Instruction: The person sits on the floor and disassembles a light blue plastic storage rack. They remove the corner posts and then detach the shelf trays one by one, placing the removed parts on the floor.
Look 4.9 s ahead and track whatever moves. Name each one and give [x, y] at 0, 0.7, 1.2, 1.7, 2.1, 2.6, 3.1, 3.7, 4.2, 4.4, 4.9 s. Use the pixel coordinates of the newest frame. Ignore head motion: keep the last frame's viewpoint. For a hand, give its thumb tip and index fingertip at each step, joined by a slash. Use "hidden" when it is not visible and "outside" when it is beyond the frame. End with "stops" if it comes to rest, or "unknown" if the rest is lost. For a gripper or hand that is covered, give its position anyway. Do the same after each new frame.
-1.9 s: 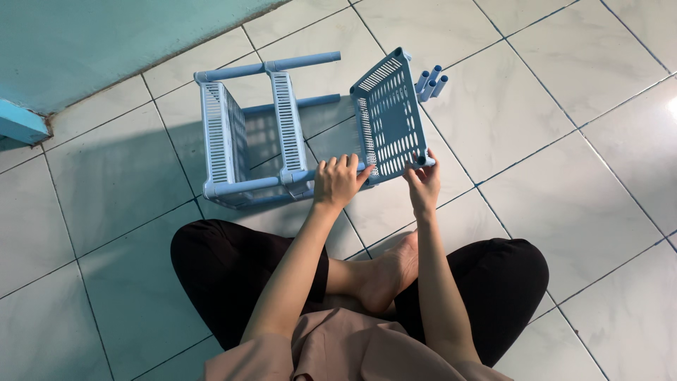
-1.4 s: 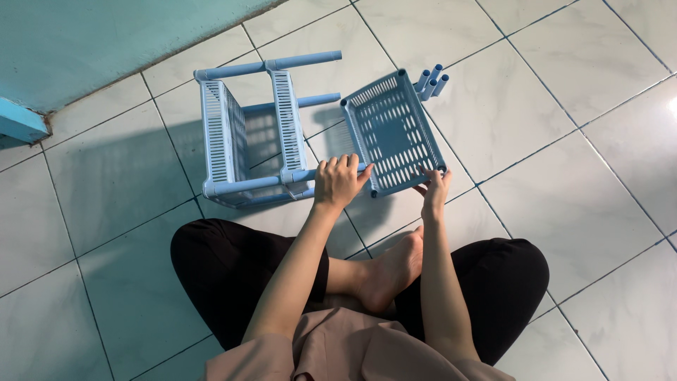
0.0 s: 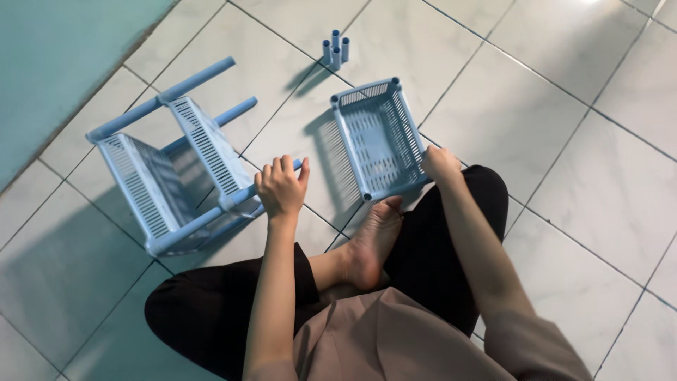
light blue basket tray: [380, 140] [428, 59] [424, 59] [424, 60] [424, 63] [416, 59] stops
light blue plastic storage rack: [182, 169] [193, 144] [204, 140] [204, 139] [205, 139] [203, 144] [182, 155] [164, 164] stops
light blue corner post: [271, 181] [278, 174] [284, 174] [288, 175] [289, 176] [284, 173] [270, 174] [243, 180] stops
left hand: [305, 158]/[289, 169] [304, 153]/[291, 164] [304, 153]/[293, 166] [306, 153]/[295, 167] [307, 153]/[296, 167] [309, 151]/[297, 161] [309, 153]/[291, 160] [280, 205]/[274, 195] [251, 188]/[201, 193] [248, 191]/[193, 187] [235, 198]/[204, 203]
right hand: [426, 162]/[427, 160] [426, 114]/[431, 111] [419, 110]/[425, 108] [421, 106]/[426, 108] [423, 106]/[426, 111] [429, 104]/[446, 101] [389, 155]/[396, 134] [342, 202]/[337, 190] [345, 191]/[340, 183] [342, 193]/[333, 181] [262, 186]/[254, 169]

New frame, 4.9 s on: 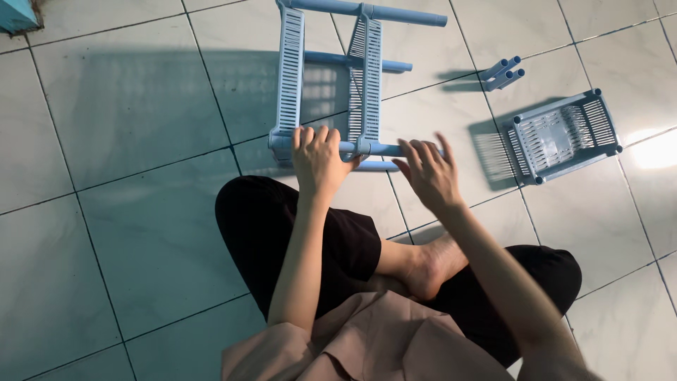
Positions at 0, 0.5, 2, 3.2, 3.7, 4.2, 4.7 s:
right hand: [398, 162]/[407, 143] [388, 157]/[407, 152] [394, 156]/[405, 152] [399, 161]/[405, 156] [383, 145]/[390, 138] [389, 153]/[396, 150] [385, 154]/[394, 143]

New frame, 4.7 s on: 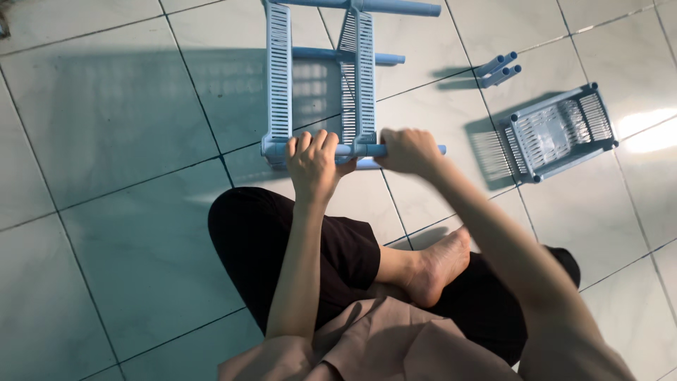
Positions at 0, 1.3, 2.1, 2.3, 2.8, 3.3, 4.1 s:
right hand: [380, 159]/[390, 148] [383, 162]/[390, 150] [383, 166]/[394, 165] [390, 173]/[400, 167] [382, 162]/[390, 150] [380, 161]/[392, 160] [381, 163]/[386, 149]

